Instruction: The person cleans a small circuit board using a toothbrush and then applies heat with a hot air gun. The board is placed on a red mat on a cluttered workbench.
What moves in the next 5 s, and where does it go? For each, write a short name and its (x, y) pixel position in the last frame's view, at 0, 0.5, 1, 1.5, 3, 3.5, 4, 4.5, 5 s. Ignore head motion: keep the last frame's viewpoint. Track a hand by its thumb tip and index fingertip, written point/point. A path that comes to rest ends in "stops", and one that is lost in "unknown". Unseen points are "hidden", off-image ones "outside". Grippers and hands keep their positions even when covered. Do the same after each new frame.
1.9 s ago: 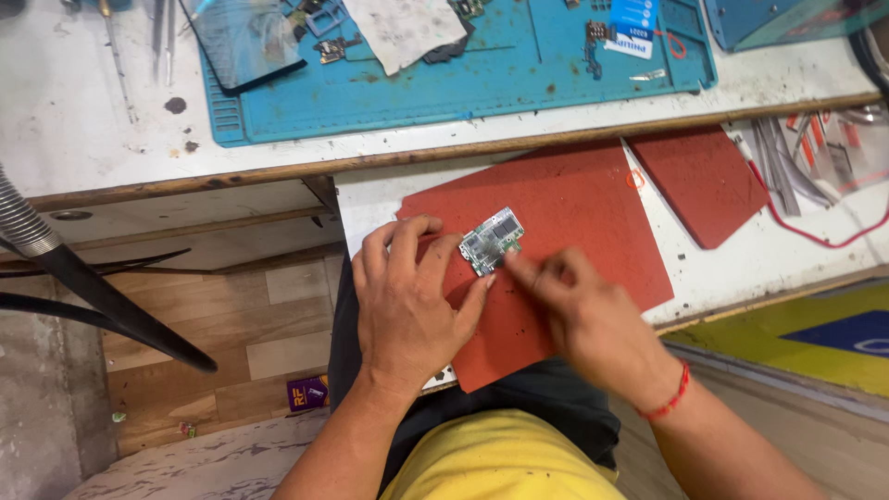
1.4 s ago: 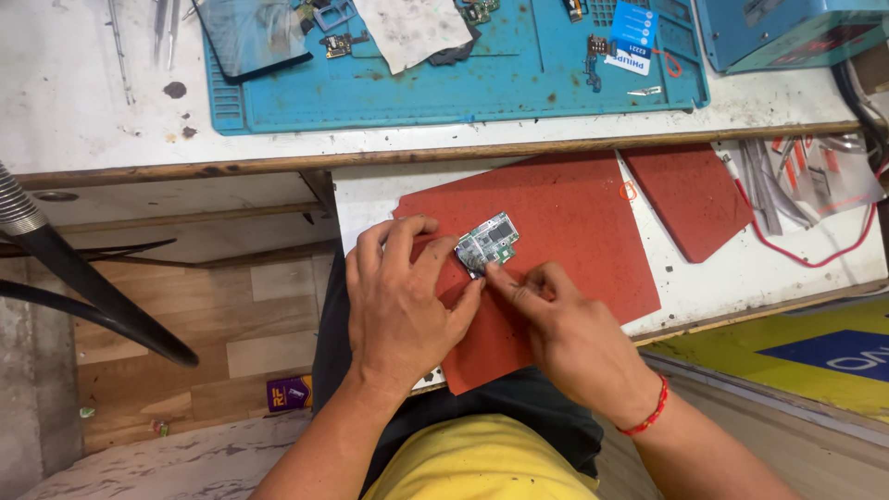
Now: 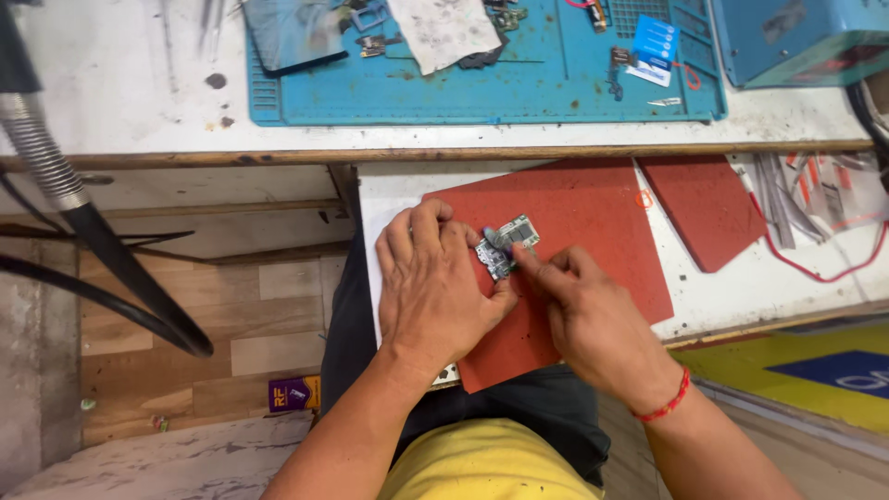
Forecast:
purple toothbrush: (508, 247) (517, 230) (539, 255) (590, 245) (592, 270) (590, 260) (540, 236) (537, 247) (521, 269)
left hand: (507, 287)/(467, 238) (499, 282)/(466, 238) (497, 278)/(477, 235) (489, 279)/(475, 234) (502, 279)/(477, 235) (509, 287)/(478, 242) (504, 287)/(480, 244) (501, 288)/(477, 243) (502, 293)/(483, 249)
right hand: (560, 302)/(519, 251) (564, 283)/(526, 235) (570, 294)/(536, 241) (593, 268)/(594, 226) (583, 285)/(591, 237) (586, 286)/(593, 240) (566, 286)/(551, 232) (561, 294)/(543, 241) (555, 321)/(528, 261)

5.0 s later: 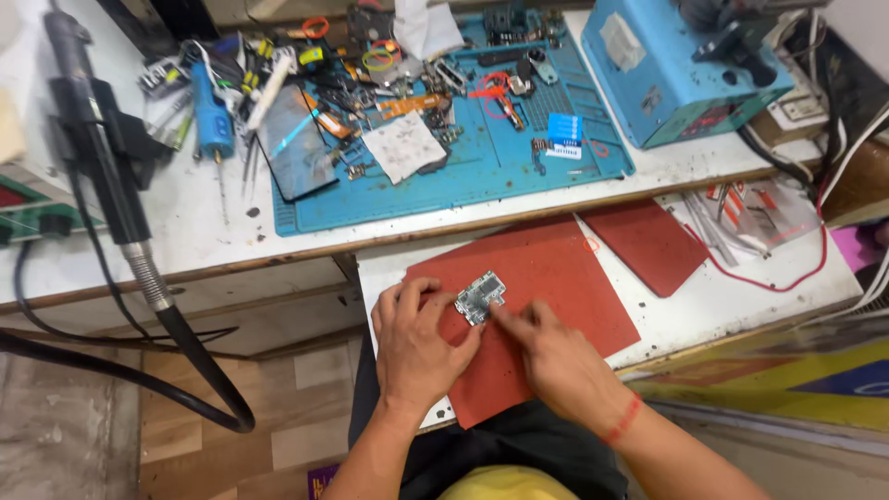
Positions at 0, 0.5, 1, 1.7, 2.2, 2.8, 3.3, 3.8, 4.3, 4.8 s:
purple toothbrush: (489, 310) (479, 311) (486, 289) (496, 312) (484, 294) (486, 296) (487, 295) (485, 308) (485, 300) (466, 284)
right hand: (525, 346)/(493, 303) (525, 355)/(482, 306) (525, 322)/(490, 287) (543, 347)/(503, 308) (525, 331)/(489, 294) (532, 332)/(490, 293) (534, 331)/(491, 292) (529, 346)/(491, 308) (528, 343)/(488, 300) (509, 326)/(476, 288)

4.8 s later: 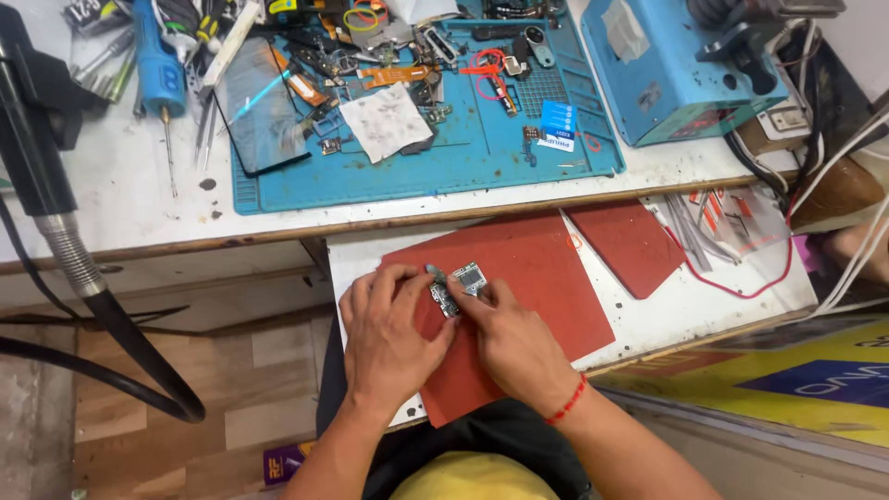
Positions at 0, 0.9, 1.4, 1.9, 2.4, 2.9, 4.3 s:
purple toothbrush: (444, 279) (455, 309) (432, 291) (464, 284) (455, 293) (464, 306) (466, 296)
right hand: (487, 325)/(455, 284) (509, 351)/(465, 305) (484, 341)/(447, 295) (504, 325)/(467, 279) (499, 336)/(461, 293) (511, 346)/(469, 302) (512, 337)/(476, 296)

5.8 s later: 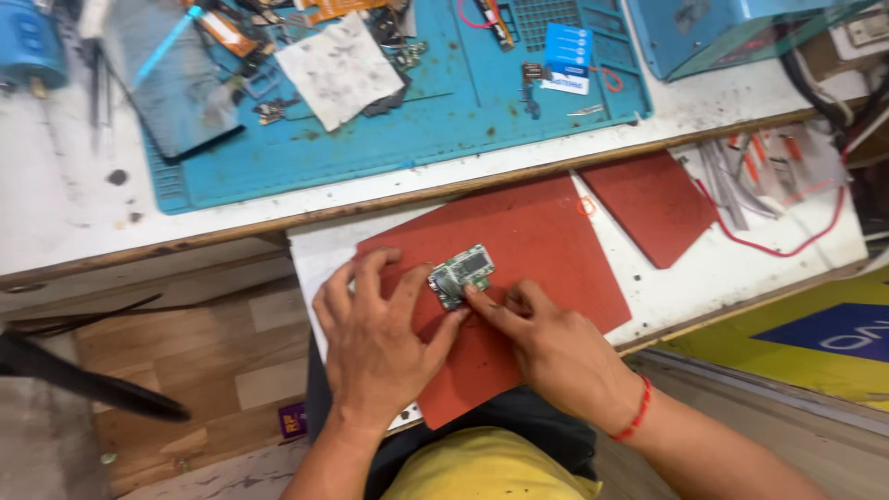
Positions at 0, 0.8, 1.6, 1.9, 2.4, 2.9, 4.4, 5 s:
purple toothbrush: (463, 292) (493, 313) (474, 337) (476, 335) (430, 380) (444, 376) (424, 317) (428, 331)
small green circuit board: (461, 275) (470, 276) (468, 275) (468, 275) (468, 275) (466, 275) (462, 279) (461, 295)
left hand: (456, 319)/(426, 273) (457, 309)/(432, 267) (454, 304)/(471, 305) (458, 298)/(456, 319) (428, 341)/(465, 360) (436, 362)/(465, 336) (411, 346)/(417, 333) (409, 361)/(423, 339)
right hand: (517, 335)/(469, 288) (526, 345)/(494, 305) (476, 361)/(476, 340) (478, 353)/(473, 332) (486, 339)/(477, 274) (495, 271)/(474, 279) (483, 302)/(478, 254) (484, 314)/(477, 268)

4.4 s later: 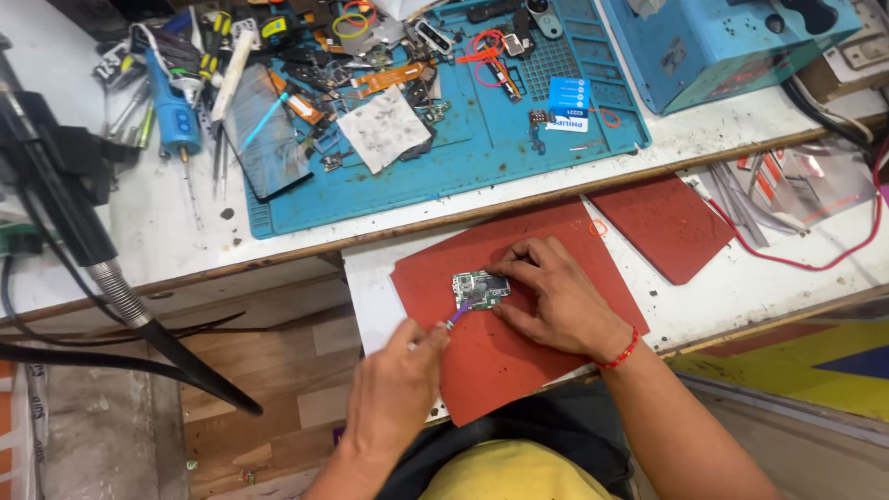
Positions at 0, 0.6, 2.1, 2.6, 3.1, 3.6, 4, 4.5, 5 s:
purple toothbrush: (450, 322) (454, 335) (473, 330) (466, 332) (460, 342) (451, 330) (466, 338) (452, 337) (452, 325)
left hand: (439, 346)/(445, 336) (438, 359)/(450, 341) (471, 351)/(469, 337) (466, 352)/(462, 341) (462, 361)/(458, 349) (454, 347)/(447, 344) (464, 361)/(461, 346) (450, 357)/(447, 350) (450, 347)/(444, 338)
right hand: (501, 310)/(494, 269) (502, 321)/(494, 281) (510, 307)/(489, 275) (500, 306)/(477, 277) stops

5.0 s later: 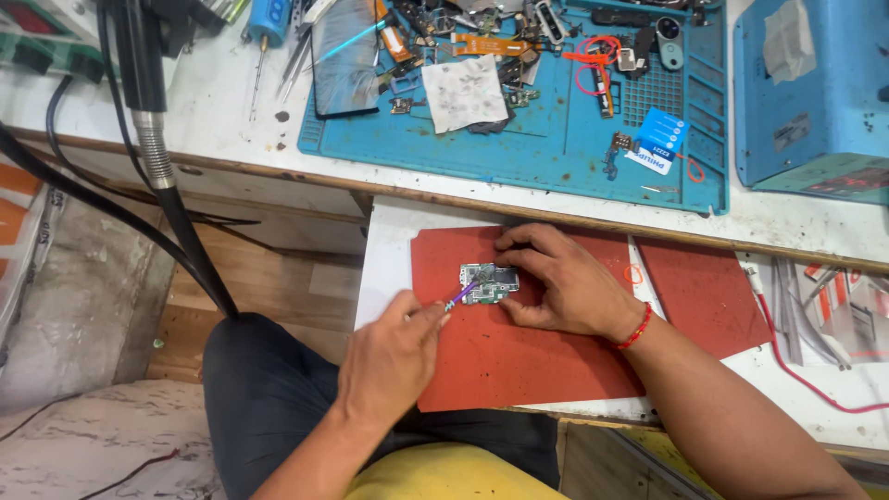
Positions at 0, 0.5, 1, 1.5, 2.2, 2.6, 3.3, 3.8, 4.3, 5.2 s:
purple toothbrush: (454, 300) (468, 322) (448, 313) (438, 296) (445, 289) (470, 298) (456, 312) (458, 314) (455, 325) (458, 339)
small green circuit board: (489, 282) (489, 285) (488, 282) (486, 287) (485, 286) (483, 283) (485, 290) (497, 299) (488, 296) (479, 307)
left hand: (443, 320)/(441, 309) (449, 333)/(453, 328) (435, 332)/(438, 328) (429, 315)/(432, 304) (435, 307)/(440, 296) (454, 320)/(460, 303) (440, 331)/(444, 321) (434, 339)/(444, 315) (436, 342)/(443, 331) (436, 357)/(446, 342)
right hand: (507, 306)/(500, 263) (509, 307)/(500, 264) (506, 305)/(500, 263) (507, 308)/(499, 263) (517, 297)/(507, 264) (516, 295)/(507, 263) (519, 302)/(508, 268) (502, 326)/(519, 281) (492, 324)/(511, 283) (496, 334)/(496, 291)

